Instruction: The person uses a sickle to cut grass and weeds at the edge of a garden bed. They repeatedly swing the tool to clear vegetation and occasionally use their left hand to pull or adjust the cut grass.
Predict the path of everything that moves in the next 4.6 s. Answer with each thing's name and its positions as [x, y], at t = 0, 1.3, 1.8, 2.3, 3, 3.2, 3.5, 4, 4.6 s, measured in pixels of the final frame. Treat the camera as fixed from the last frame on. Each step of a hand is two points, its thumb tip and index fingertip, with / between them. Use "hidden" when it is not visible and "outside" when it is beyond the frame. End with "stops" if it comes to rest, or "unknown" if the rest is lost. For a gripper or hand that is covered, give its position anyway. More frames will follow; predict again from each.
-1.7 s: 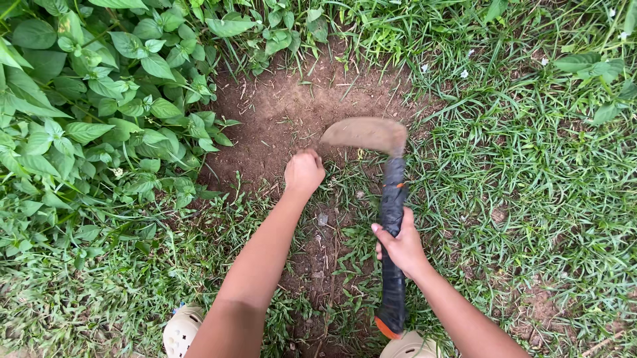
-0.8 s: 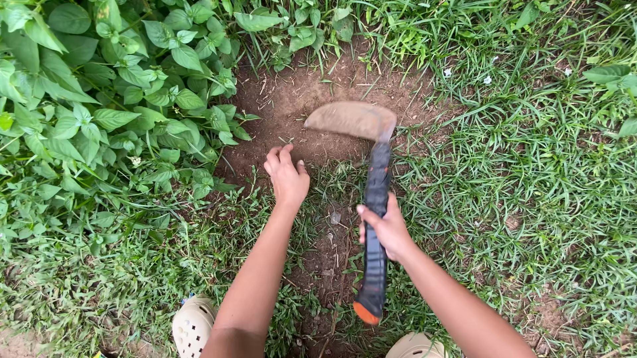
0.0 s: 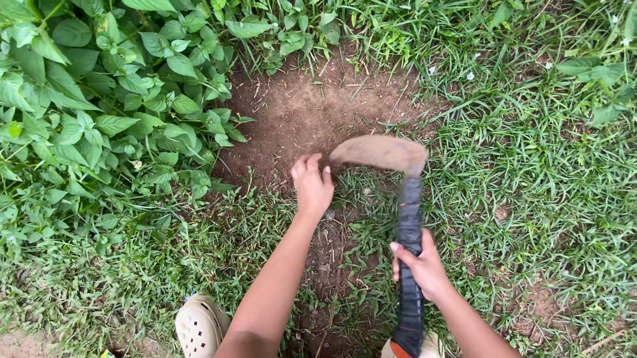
sickle with black taped handle: [409, 219] [431, 216] [422, 223] [433, 217] [443, 210] [438, 210] [440, 214] [432, 219] [416, 227]
left hand: [327, 169]/[318, 154] [361, 153]/[357, 152] [362, 155]/[357, 153] [354, 167]/[349, 167] [375, 155]/[361, 153] [366, 152]/[363, 149] [365, 154]/[361, 153] [364, 157]/[361, 157] [359, 162]/[357, 162]
right hand: [392, 247]/[403, 234] [406, 235]/[423, 227] [396, 244]/[411, 237] [406, 239]/[422, 232] [415, 231]/[434, 223] [407, 237]/[427, 225] [409, 238]/[427, 229] [402, 240]/[419, 232] [392, 248]/[407, 239]

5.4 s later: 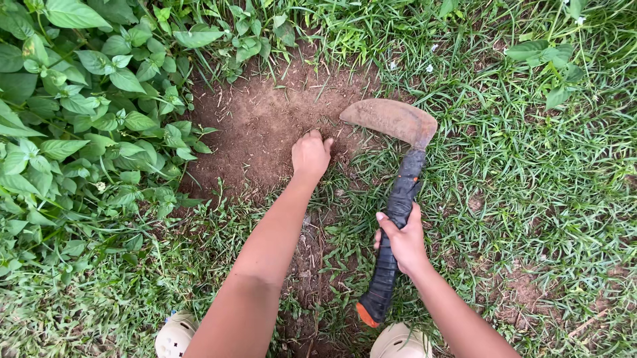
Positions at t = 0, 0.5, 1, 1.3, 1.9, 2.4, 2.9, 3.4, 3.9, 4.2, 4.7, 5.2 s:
sickle with black taped handle: [403, 189] [395, 190] [379, 206] [419, 185] [436, 183] [421, 191] [421, 172] [400, 167] [388, 175] [389, 175] [393, 178] [402, 171]
left hand: [330, 140]/[317, 141] [322, 140]/[318, 139] [323, 155]/[318, 159] [344, 128]/[335, 121] [358, 129]/[355, 124] [355, 136]/[352, 129] [328, 128]/[322, 127] [321, 119]/[314, 113] [321, 119]/[314, 114] [321, 120]/[315, 114] [321, 122]/[314, 117] [313, 133]/[308, 133]
right hand: [379, 217]/[395, 207] [368, 219]/[386, 206] [363, 231]/[378, 215] [390, 210]/[409, 201] [401, 208]/[420, 201] [396, 215]/[415, 206] [393, 197]/[410, 189] [372, 194]/[390, 184] [365, 203]/[382, 189] [369, 199]/[386, 189] [371, 203]/[387, 190] [374, 202]/[392, 189]

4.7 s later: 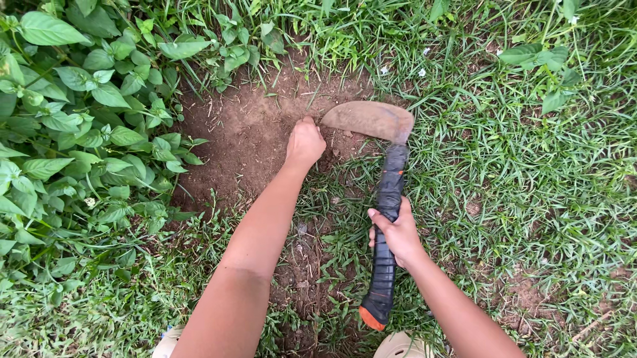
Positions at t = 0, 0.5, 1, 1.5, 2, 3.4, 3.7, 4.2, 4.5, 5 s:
sickle with black taped handle: [390, 186] [399, 178] [396, 180] [389, 180] [392, 180] [378, 202] [379, 234] [385, 225] [383, 220] [385, 219]
left hand: [317, 130]/[310, 124] [309, 141]/[304, 141] [321, 127]/[308, 126] [318, 137]/[308, 118] [314, 137]/[306, 129] [321, 162]/[307, 146] [312, 208]/[299, 190] [332, 188]/[318, 166] [315, 180]/[318, 173] [315, 184]/[319, 177]
right hand: [369, 211]/[384, 197] [372, 210]/[389, 197] [372, 208]/[391, 195] [367, 207]/[384, 193] [366, 209]/[384, 196] [361, 229]/[376, 215] [360, 262]/[374, 247] [364, 248]/[379, 236] stops

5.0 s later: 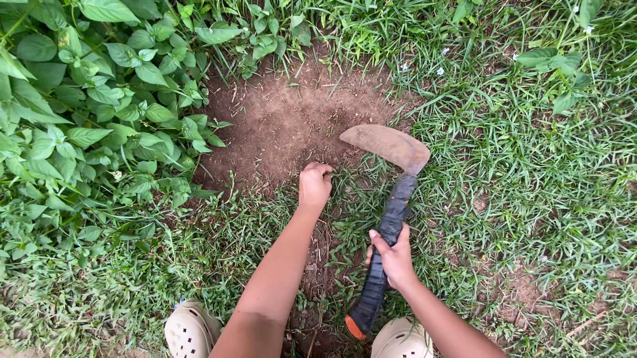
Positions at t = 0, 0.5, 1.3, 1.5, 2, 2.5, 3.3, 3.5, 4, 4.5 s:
sickle with black taped handle: [394, 212] [394, 206] [381, 210] [378, 220] [396, 218] [385, 232] [391, 212] [399, 207] [397, 215] [387, 222]
left hand: [326, 175]/[330, 168] [309, 161]/[301, 160] [310, 165]/[306, 170] [301, 169]/[296, 166] [332, 176]/[326, 175] [328, 177]/[323, 175] [291, 208]/[289, 198] [318, 180]/[305, 174] [338, 172]/[333, 174] [332, 175]/[328, 176]
right hand: [370, 236]/[384, 225] [372, 229]/[387, 220] [362, 238]/[377, 224] [362, 248]/[376, 232] [375, 243]/[389, 230] [367, 255]/[381, 240] [370, 238]/[383, 228] [377, 230]/[391, 221] [372, 240]/[386, 231] [362, 247]/[377, 237]

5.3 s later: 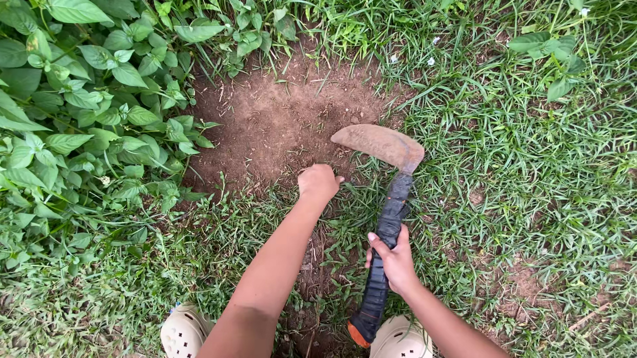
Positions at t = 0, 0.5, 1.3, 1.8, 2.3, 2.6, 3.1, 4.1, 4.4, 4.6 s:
sickle with black taped handle: [392, 212] [383, 207] [368, 225] [376, 218] [377, 207] [370, 229] [366, 237] [312, 239] [305, 254] [303, 244]
clump of cut grass: hidden hidden hidden hidden hidden hidden [310, 197] [285, 198] [274, 207] [252, 206]
left hand: [340, 179]/[324, 178] [337, 177]/[319, 181] [322, 179]/[320, 179] [317, 189]/[315, 192] [331, 177]/[320, 178] [323, 177]/[323, 178] [317, 207]/[316, 198] [290, 214]/[265, 190] [274, 211]/[248, 198] [256, 216]/[239, 201]
right hand: [370, 236]/[384, 227] [362, 233]/[376, 222] [352, 251]/[365, 238] [357, 244]/[370, 231] [358, 233]/[371, 221] [351, 255]/[364, 243] [350, 264]/[363, 250] [293, 261]/[306, 253] [288, 285]/[300, 269] [295, 278]/[306, 261]

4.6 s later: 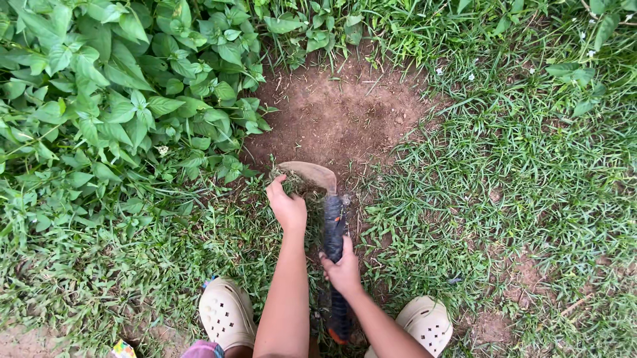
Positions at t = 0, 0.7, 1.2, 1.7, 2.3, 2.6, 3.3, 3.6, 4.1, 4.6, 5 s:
sickle with black taped handle: [333, 227] [402, 186] [415, 194] [432, 194] [432, 203] [428, 208] [441, 202] [428, 214] [451, 207] [455, 213] [460, 214]
left hand: [295, 193]/[283, 176] [335, 165]/[326, 164] [330, 165]/[328, 163] [342, 164]/[336, 157] [347, 169]/[349, 167] [346, 170]/[347, 169] [353, 176]/[340, 177] [346, 181]/[344, 179] [340, 166]/[336, 158] [378, 171]/[373, 169] [374, 173]/[371, 170]
right hand: [321, 256]/[333, 243] [393, 210]/[404, 197] [399, 221]/[411, 209] [415, 219]/[427, 208] [415, 228]/[427, 218] [412, 231]/[424, 220] [425, 229]/[437, 216] [416, 239]/[426, 224] [434, 231]/[446, 219] [440, 238]/[453, 224] [440, 240]/[454, 228]

